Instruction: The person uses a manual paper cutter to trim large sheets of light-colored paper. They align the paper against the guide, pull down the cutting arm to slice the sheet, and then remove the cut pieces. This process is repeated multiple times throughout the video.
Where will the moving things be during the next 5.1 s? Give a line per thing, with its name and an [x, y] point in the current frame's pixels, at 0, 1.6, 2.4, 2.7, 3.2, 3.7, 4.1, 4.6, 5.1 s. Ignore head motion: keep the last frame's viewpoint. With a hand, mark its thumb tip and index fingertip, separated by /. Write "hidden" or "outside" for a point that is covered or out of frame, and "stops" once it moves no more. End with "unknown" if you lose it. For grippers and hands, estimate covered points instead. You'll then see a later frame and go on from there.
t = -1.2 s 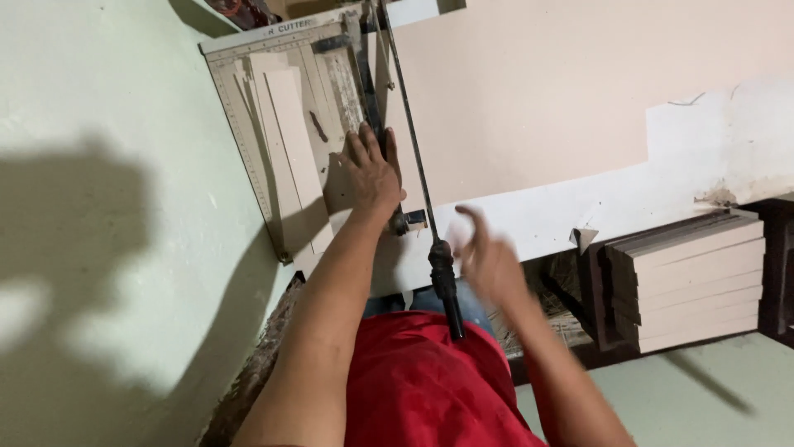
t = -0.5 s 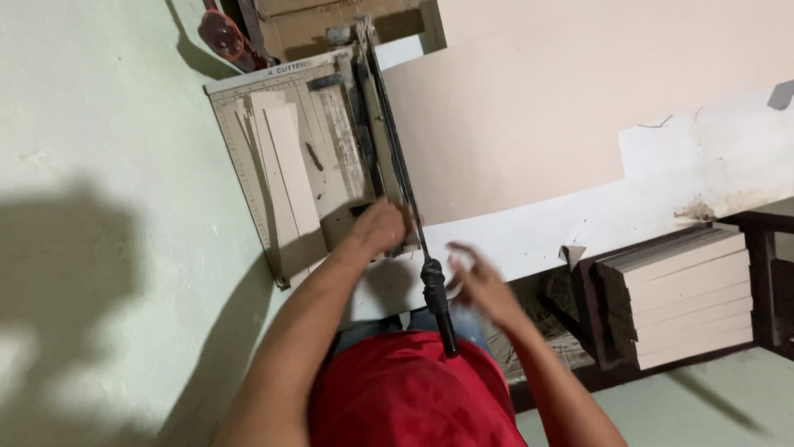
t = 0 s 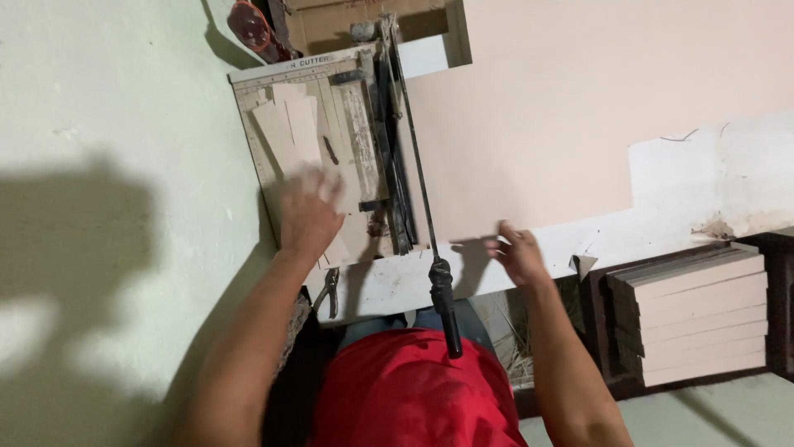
paper cutter blade arm with black handle: [427, 214] [427, 214] [427, 214] [431, 212] [417, 179] [430, 216] [430, 216] [430, 216] [423, 174]
beige paper sheet: [515, 144] [501, 136] [502, 132] [499, 134] [499, 134] [499, 134] [499, 149] [483, 136] [483, 136]
beige paper strip: hidden [401, 163] [312, 173] [312, 173] [312, 173] [312, 173] hidden hidden hidden
beige paper strip: hidden hidden hidden hidden [400, 147] [399, 169] [311, 170] stops
left hand: [340, 224]/[334, 190] [400, 196]/[404, 190] [414, 214]/[401, 161] [408, 217]/[399, 159] [409, 218]/[400, 158] [417, 235]/[409, 241] [342, 234]/[355, 221] [409, 215]/[396, 159] [407, 216]/[400, 159]
right hand: [504, 220]/[507, 232] [449, 272]/[453, 248] [482, 214]/[476, 229] [423, 273]/[452, 242] [433, 281]/[443, 248] [483, 238]/[478, 232] [506, 219]/[509, 231] [459, 236]/[462, 241] [429, 288]/[443, 251]

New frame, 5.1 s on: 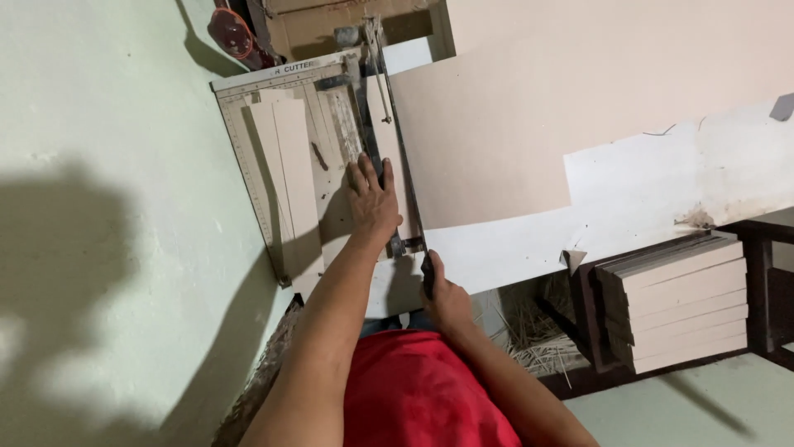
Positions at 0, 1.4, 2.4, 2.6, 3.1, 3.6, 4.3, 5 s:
paper cutter blade arm with black handle: [411, 176] [421, 221] [421, 221] [421, 221] [421, 221] [421, 221] [413, 181] [422, 221]
beige paper sheet: [479, 139] [479, 139] [479, 139] [472, 137] [475, 150] [449, 143] [461, 134] [458, 159]
beige paper strip: hidden hidden [392, 157] [367, 174] [295, 182] [297, 184] [297, 184] hidden
beige paper strip: hidden hidden hidden hidden hidden hidden [393, 148] [294, 182]
left hand: [396, 219]/[387, 162] [398, 214]/[385, 160] [418, 220]/[412, 220] [386, 241]/[384, 251] [334, 238]/[334, 239] [402, 211]/[385, 157] [399, 210]/[391, 159] [329, 230]/[335, 223]
right hand: [421, 289]/[433, 252] [432, 256]/[444, 236] [451, 263]/[444, 253] [478, 211]/[484, 215] [499, 211]/[499, 218] [460, 213]/[457, 232] [423, 296]/[437, 256] [489, 224]/[493, 234]

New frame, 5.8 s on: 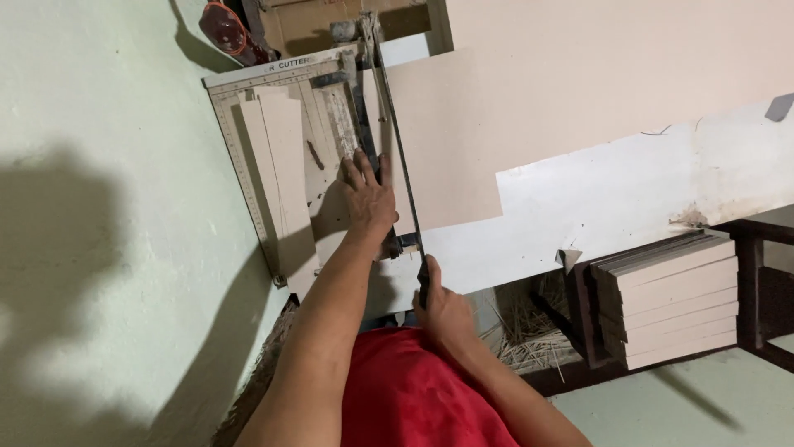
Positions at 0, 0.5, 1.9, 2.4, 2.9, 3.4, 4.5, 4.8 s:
paper cutter blade arm with black handle: [408, 189] [418, 224] [418, 217] [408, 177] [420, 219] stops
beige paper sheet: [434, 142] [434, 142] [434, 142] [434, 142] [434, 142] [428, 147] [410, 148] [413, 146]
beige paper strip: hidden [389, 153] [275, 192] [275, 192] [275, 192] [275, 192] hidden hidden
beige paper strip: hidden hidden hidden [390, 148] [390, 148] [317, 177] [281, 173] [281, 173]
left hand: [393, 216]/[380, 157] [411, 208]/[407, 189] [394, 211]/[376, 160] [393, 214]/[379, 155] [417, 211]/[392, 164] [352, 250]/[350, 257] [359, 177]/[338, 138] [396, 212]/[379, 153]
right hand: [413, 297]/[428, 255] [441, 283]/[448, 257] [449, 230]/[449, 244] [417, 283]/[429, 253] [416, 305]/[441, 256] [459, 210]/[465, 189] [449, 207]/[453, 187] [449, 210]/[453, 190]

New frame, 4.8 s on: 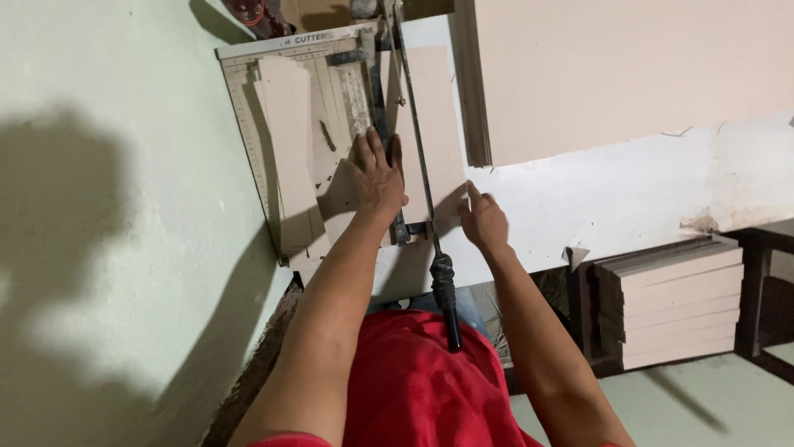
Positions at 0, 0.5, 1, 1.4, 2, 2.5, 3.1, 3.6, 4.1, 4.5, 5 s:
paper cutter blade arm with black handle: [429, 206] [418, 164] [427, 210] [427, 210] [427, 210] [427, 210] [420, 170] [424, 169] [430, 209] stops
beige paper sheet: [431, 134] [436, 132] [442, 134] [437, 133] [439, 138] [412, 134] [430, 135] [430, 135] [427, 133] [422, 136] [407, 136]
beige paper strip: hidden [403, 130] [395, 158] [292, 145] [301, 146] [300, 141] [300, 141] [300, 141] [300, 141] hidden hidden
beige paper strip: hidden hidden hidden hidden hidden hidden hidden [403, 132] [357, 157] [300, 142] [304, 142]
left hand: [408, 201]/[394, 139] [404, 199]/[395, 139] [401, 202]/[403, 203] [299, 218]/[300, 225] [323, 191]/[305, 157] [411, 198]/[401, 141] [405, 200]/[397, 140] [407, 199]/[397, 140] [380, 234]/[378, 237] [318, 218]/[325, 208] [385, 198]/[389, 174]
right hand: [462, 202]/[467, 182] [428, 274]/[438, 241] [458, 210]/[468, 211] [435, 201]/[475, 167] [467, 192]/[471, 175] [444, 183]/[443, 166] [425, 281]/[439, 244] [426, 278]/[441, 241] [440, 190]/[455, 184] [437, 185]/[451, 176] [424, 184]/[424, 172]

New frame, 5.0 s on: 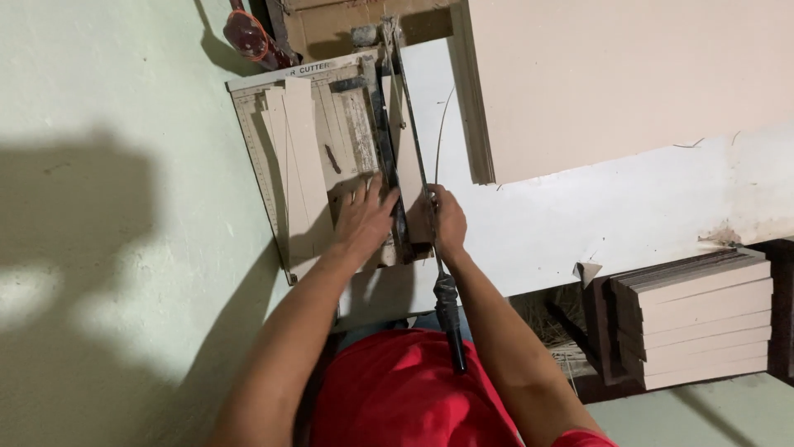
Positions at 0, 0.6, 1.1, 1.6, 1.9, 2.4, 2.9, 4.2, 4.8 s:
paper cutter blade arm with black handle: [432, 228] [432, 228] [432, 228] [432, 228] [430, 230] [424, 191] [436, 232] stops
beige paper sheet: [411, 155] [407, 154] [406, 157] [403, 155] [403, 155] [403, 155] [406, 159] [311, 181] [301, 166]
left hand: [389, 218]/[393, 194] [413, 207]/[402, 161] [412, 210]/[401, 159] [406, 217]/[398, 162] [407, 219]/[399, 162] [409, 220]/[399, 162] [415, 227]/[423, 200] [297, 132]/[249, 121] [325, 185]/[276, 158]
right hand: [428, 202]/[428, 190] [428, 204]/[427, 185] [428, 204]/[429, 198] [445, 229]/[444, 208] [420, 321]/[446, 267] [434, 295]/[445, 263] [433, 325]/[456, 272] [495, 288]/[506, 267] [521, 206]/[530, 198]

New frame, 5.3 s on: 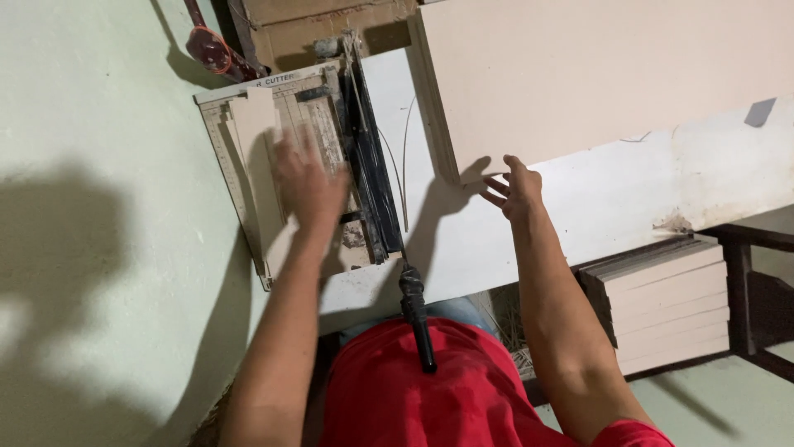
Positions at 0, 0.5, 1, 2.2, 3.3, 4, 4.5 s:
large beige paper sheet: [614, 72] [630, 76] [549, 128] [511, 123] [516, 125] [525, 120] [554, 122]
beige paper strip: hidden hidden hidden hidden [373, 152] [264, 168] [261, 176]
left hand: [341, 161]/[303, 118] [440, 142]/[434, 108] [354, 216]/[347, 191] [379, 214]/[365, 159] [364, 172]/[352, 165] [312, 239]/[310, 243] [322, 230]/[318, 222]
right hand: [506, 157]/[514, 171] [520, 176]/[526, 184] [422, 233]/[421, 244] [417, 223]/[415, 234] [410, 308]/[426, 259] [391, 223]/[390, 200] [492, 208]/[500, 222]

